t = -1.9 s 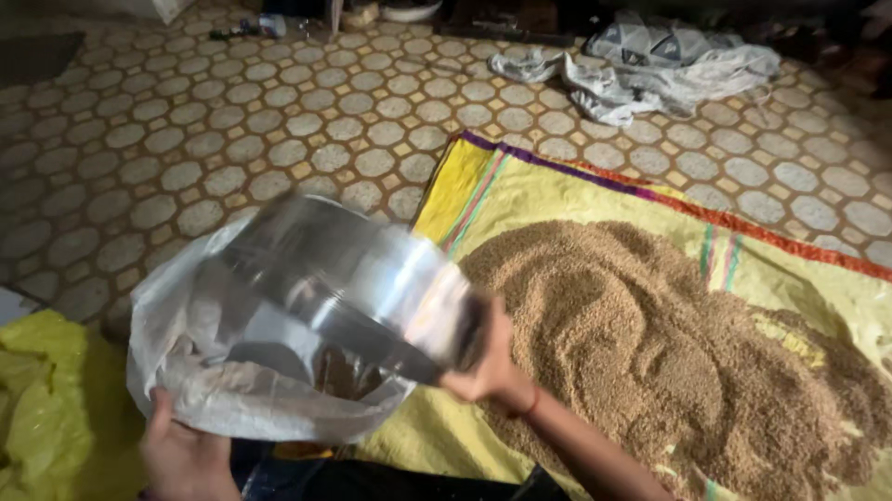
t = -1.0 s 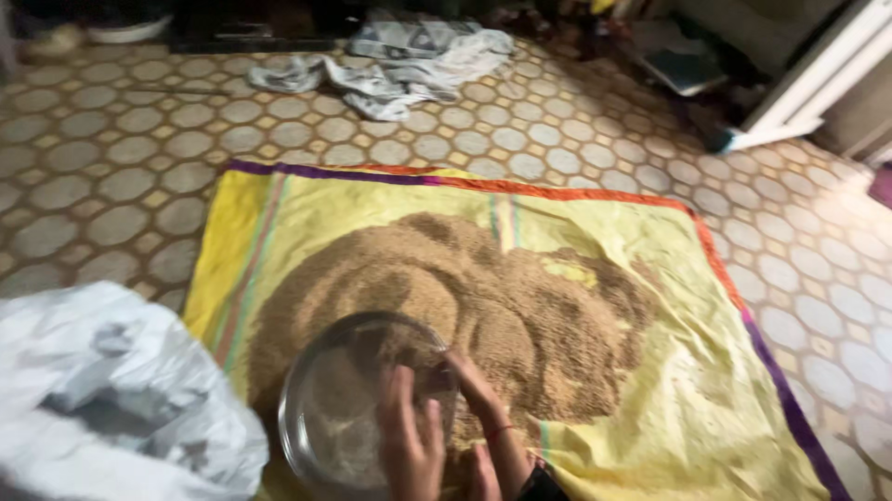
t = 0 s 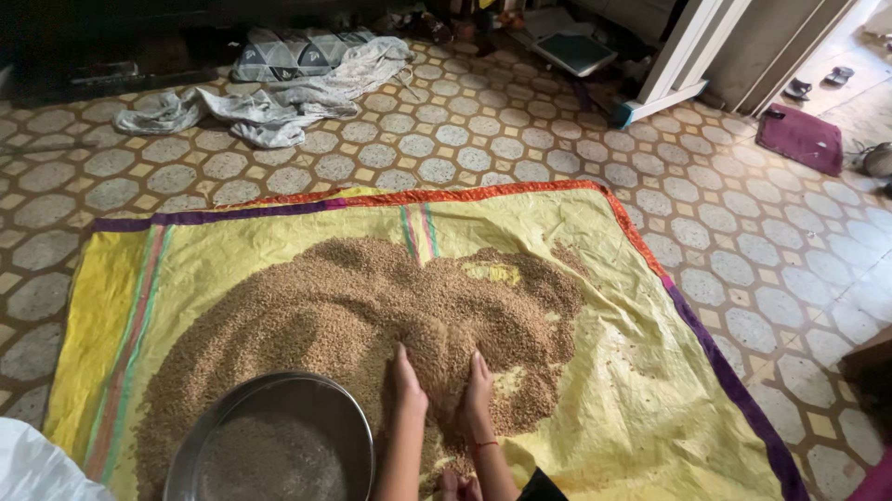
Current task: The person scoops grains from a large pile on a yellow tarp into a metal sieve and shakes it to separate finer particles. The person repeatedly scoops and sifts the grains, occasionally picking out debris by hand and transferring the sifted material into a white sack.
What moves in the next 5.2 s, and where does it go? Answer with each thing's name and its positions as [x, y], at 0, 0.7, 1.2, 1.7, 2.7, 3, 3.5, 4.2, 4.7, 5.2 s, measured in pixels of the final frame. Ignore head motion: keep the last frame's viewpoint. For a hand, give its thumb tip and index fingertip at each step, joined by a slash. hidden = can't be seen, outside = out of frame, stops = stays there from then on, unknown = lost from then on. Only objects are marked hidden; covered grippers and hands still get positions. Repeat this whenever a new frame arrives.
round metal sieve: [272, 448] [272, 448] [272, 448] [272, 448] [272, 448] [272, 448] [272, 448] [293, 450] [326, 393] [348, 393]
left hand: [396, 345]/[402, 349] [374, 363]/[396, 347] [361, 373]/[379, 368] [349, 380]/[374, 368] [275, 459]/[289, 435] [263, 461]/[284, 437] [396, 347]/[409, 347] [213, 471]/[200, 471] [271, 431]/[251, 414] [285, 424]/[264, 407]
right hand: [477, 354]/[473, 349] [451, 354]/[440, 350] [437, 360]/[439, 362] [428, 366]/[425, 360] [317, 431]/[308, 419] [333, 421]/[307, 426] [426, 376]/[403, 374] [372, 368]/[369, 354] [367, 329]/[374, 320] [317, 373]/[305, 386]

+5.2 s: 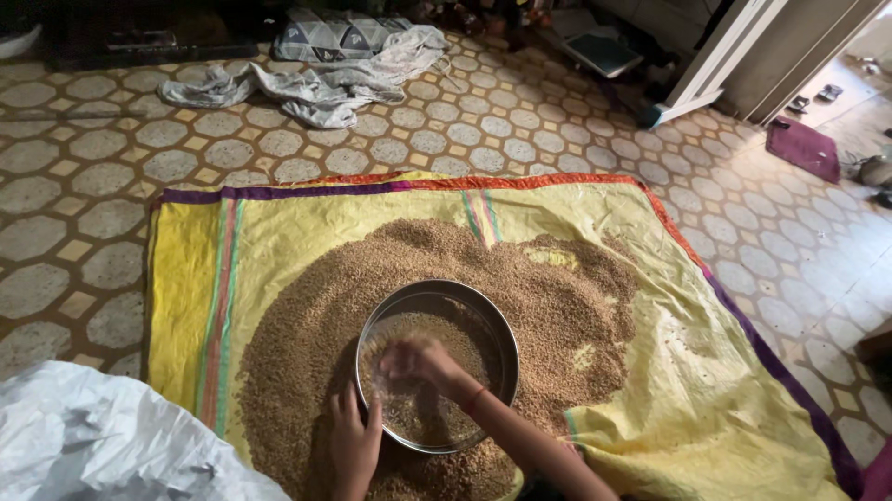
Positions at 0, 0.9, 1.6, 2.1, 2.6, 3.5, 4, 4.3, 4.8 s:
round metal sieve: [436, 366] [427, 358] [429, 361] [416, 344] stops
left hand: [378, 398]/[348, 383] [364, 388]/[351, 361] [433, 454]/[423, 412] [428, 438]/[411, 380] [428, 441]/[417, 378] [436, 434]/[393, 375] [432, 438]/[394, 368] [437, 434]/[392, 371] [430, 435]/[396, 375]
right hand: [414, 346]/[401, 358] [395, 376]/[385, 359] [419, 312]/[425, 328] [398, 359]/[391, 364] [399, 341]/[411, 305] [415, 357]/[409, 347] [394, 348]/[406, 306] [385, 391]/[372, 363] [456, 376]/[456, 353]

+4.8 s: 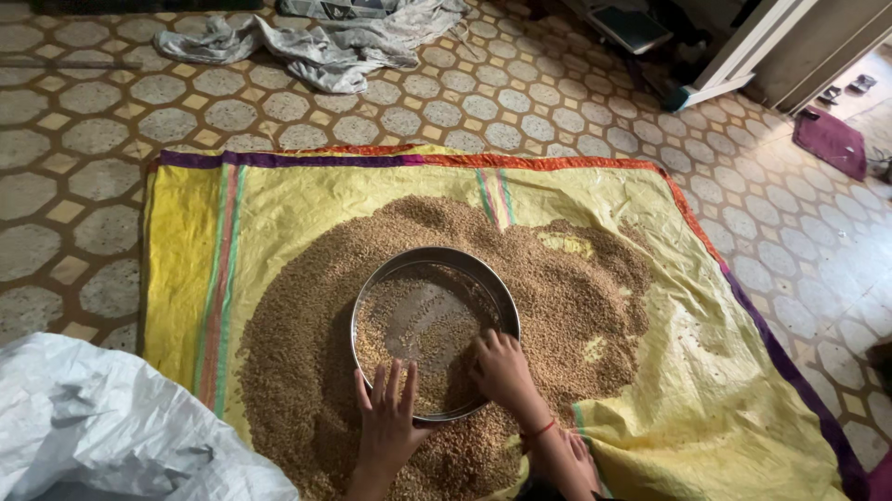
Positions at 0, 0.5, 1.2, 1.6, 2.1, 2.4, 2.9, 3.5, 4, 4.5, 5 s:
left hand: [439, 431]/[409, 368] [450, 433]/[406, 376] [451, 431]/[410, 382] [450, 432]/[411, 380] [451, 429]/[409, 379] [453, 434]/[408, 379] [448, 435]/[407, 384] [436, 434]/[368, 380] [421, 443]/[374, 387] [416, 446]/[384, 389] [421, 439]/[381, 388]
right hand: [469, 370]/[470, 346] [434, 327]/[430, 320] [402, 388]/[384, 370] [461, 365]/[452, 338] [405, 377]/[406, 365] [409, 324]/[431, 284] [412, 421]/[405, 416] [463, 336]/[440, 328] [412, 358]/[402, 348] [396, 309]/[413, 280] [406, 425]/[403, 420]

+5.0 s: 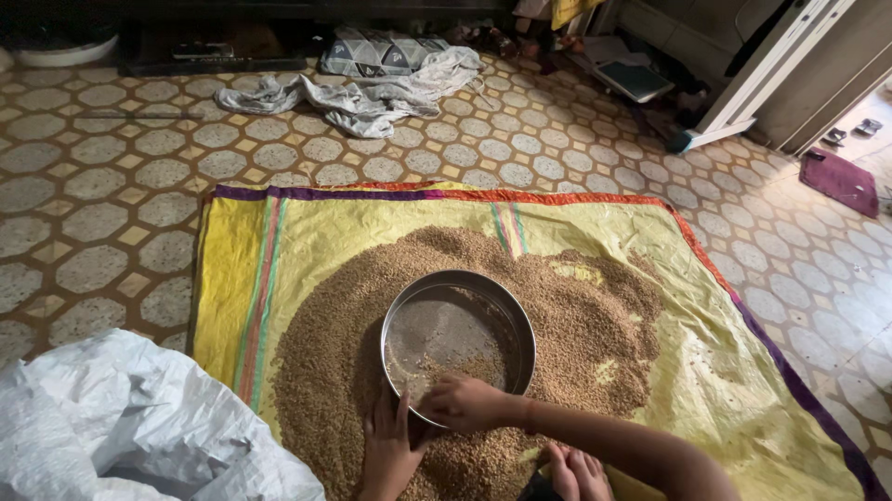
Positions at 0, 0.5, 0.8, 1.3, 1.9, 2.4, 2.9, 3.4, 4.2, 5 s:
right hand: [425, 416]/[422, 413] [453, 396]/[450, 405] [464, 317]/[453, 324] [456, 409]/[462, 414] [452, 343]/[458, 311] [452, 350]/[454, 317] [451, 348]/[454, 316] [459, 386]/[436, 384] [437, 329]/[434, 323] [443, 416]/[441, 414]

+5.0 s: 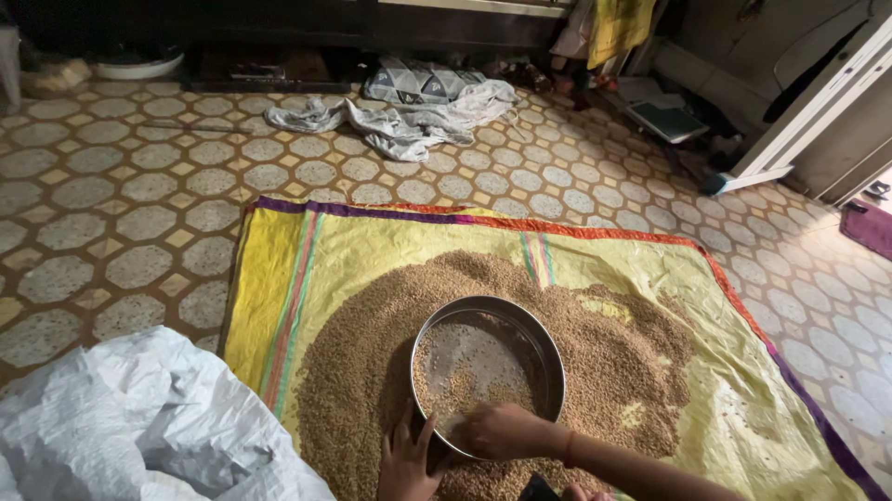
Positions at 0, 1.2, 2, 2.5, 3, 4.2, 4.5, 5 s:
round metal sieve: [488, 377] [490, 374] [489, 380] [491, 376] [489, 376] [487, 378] [482, 379] [473, 390]
left hand: [453, 462]/[432, 408] [453, 461]/[433, 407] [453, 466]/[436, 411] [454, 462]/[436, 411] [452, 462]/[435, 413] [456, 467]/[433, 411] [448, 427]/[403, 411] [425, 417]/[418, 433]
right hand: [467, 441]/[464, 438] [446, 329]/[461, 317] [514, 435]/[525, 439] [471, 357]/[465, 342] [429, 402]/[414, 380] [482, 449]/[485, 454] [506, 444]/[509, 446] [682, 443]/[676, 431]

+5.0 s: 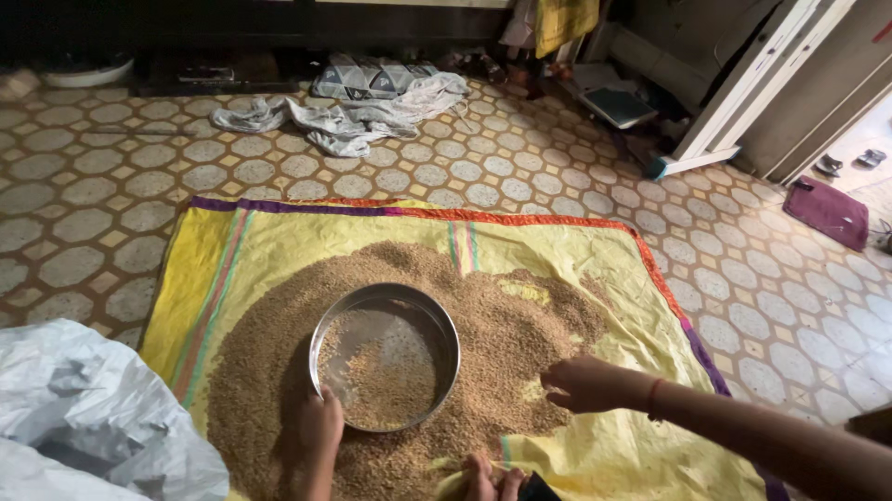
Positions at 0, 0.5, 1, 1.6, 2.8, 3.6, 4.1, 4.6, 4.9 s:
round metal sieve: [385, 358] [385, 358] [377, 374] [356, 382] [356, 382] [356, 382] [356, 382] [356, 385] [412, 362]
left hand: [325, 385]/[324, 401] [327, 390]/[326, 404] [311, 402]/[303, 410] [464, 366]/[443, 337] [458, 340]/[465, 326] [386, 370]/[401, 361] [469, 349]/[458, 334] [298, 431]/[286, 445] [353, 406]/[353, 408]
right hand: [548, 398]/[548, 387] [507, 349]/[526, 322] [513, 346]/[538, 321] [524, 326]/[542, 312] [508, 334]/[487, 333] [428, 341]/[411, 341] [506, 351]/[493, 349] [431, 380]/[439, 372] [483, 357]/[483, 350]

